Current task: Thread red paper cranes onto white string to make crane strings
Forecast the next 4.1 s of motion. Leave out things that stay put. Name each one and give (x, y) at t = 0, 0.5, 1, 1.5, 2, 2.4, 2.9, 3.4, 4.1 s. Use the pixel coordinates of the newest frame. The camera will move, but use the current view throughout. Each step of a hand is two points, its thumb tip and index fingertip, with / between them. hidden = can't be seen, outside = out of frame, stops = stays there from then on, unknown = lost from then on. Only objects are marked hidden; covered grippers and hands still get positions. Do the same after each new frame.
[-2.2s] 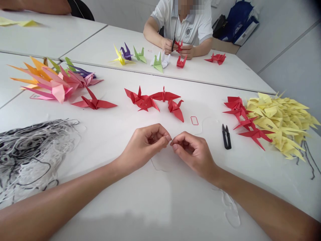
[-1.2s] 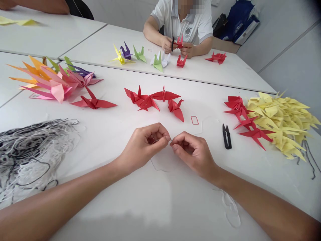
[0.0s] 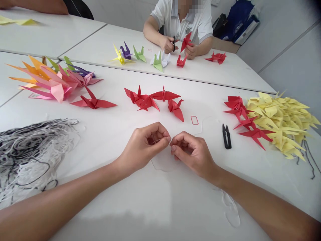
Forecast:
thin metal needle: (171, 141) (171, 141) (171, 141) (171, 141) (171, 142) (171, 141) (171, 141) (177, 139) (178, 141)
right hand: (173, 149)/(175, 150) (172, 150)/(175, 151) (171, 150)/(175, 151) (172, 149)/(174, 151) (172, 149)/(175, 151) (172, 149)/(175, 151) (172, 149)/(175, 151) (178, 143)/(179, 144) (178, 144)/(179, 145)

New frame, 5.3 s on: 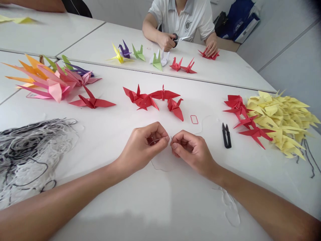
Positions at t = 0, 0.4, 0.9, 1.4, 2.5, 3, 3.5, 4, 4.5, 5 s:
thin metal needle: (172, 139) (171, 139) (171, 139) (171, 139) (171, 139) (178, 136) (176, 142) (179, 137) (171, 140) (171, 140)
left hand: (167, 138)/(165, 143) (166, 138)/(165, 144) (165, 139)/(165, 144) (166, 139)/(165, 144) (166, 139)/(166, 144) (170, 140)/(168, 146) (171, 144)/(171, 150) (168, 138)/(165, 143) stops
right hand: (173, 146)/(174, 149) (172, 145)/(174, 149) (173, 145)/(174, 149) (173, 145)/(173, 149) (173, 146)/(173, 150) (178, 140)/(178, 142) (179, 143)/(177, 148) (181, 137)/(181, 143) (174, 145)/(176, 149) (173, 147)/(175, 150)

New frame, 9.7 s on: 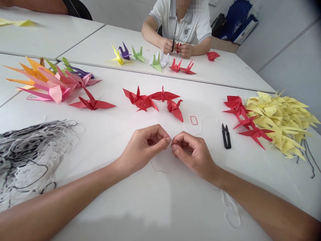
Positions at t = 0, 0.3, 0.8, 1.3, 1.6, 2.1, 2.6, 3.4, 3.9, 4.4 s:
thin metal needle: (172, 141) (172, 141) (175, 144) (177, 144) (178, 140) (171, 139) stops
left hand: (168, 139)/(168, 144) (170, 139)/(169, 145) (173, 142)/(170, 149) (169, 146)/(169, 153) (167, 143)/(166, 149) (163, 142)/(166, 148) stops
right hand: (173, 148)/(175, 151) (173, 147)/(176, 151) (177, 147)/(174, 144) (179, 146)/(177, 150) (181, 141)/(180, 145) (174, 146)/(173, 147) stops

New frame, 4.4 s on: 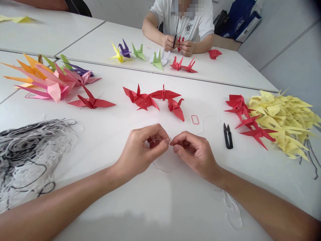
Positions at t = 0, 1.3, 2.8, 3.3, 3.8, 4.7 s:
left hand: (163, 141)/(165, 147) (162, 141)/(166, 147) (163, 141)/(166, 147) (163, 141)/(167, 147) (163, 141)/(166, 147) (169, 138)/(169, 144)

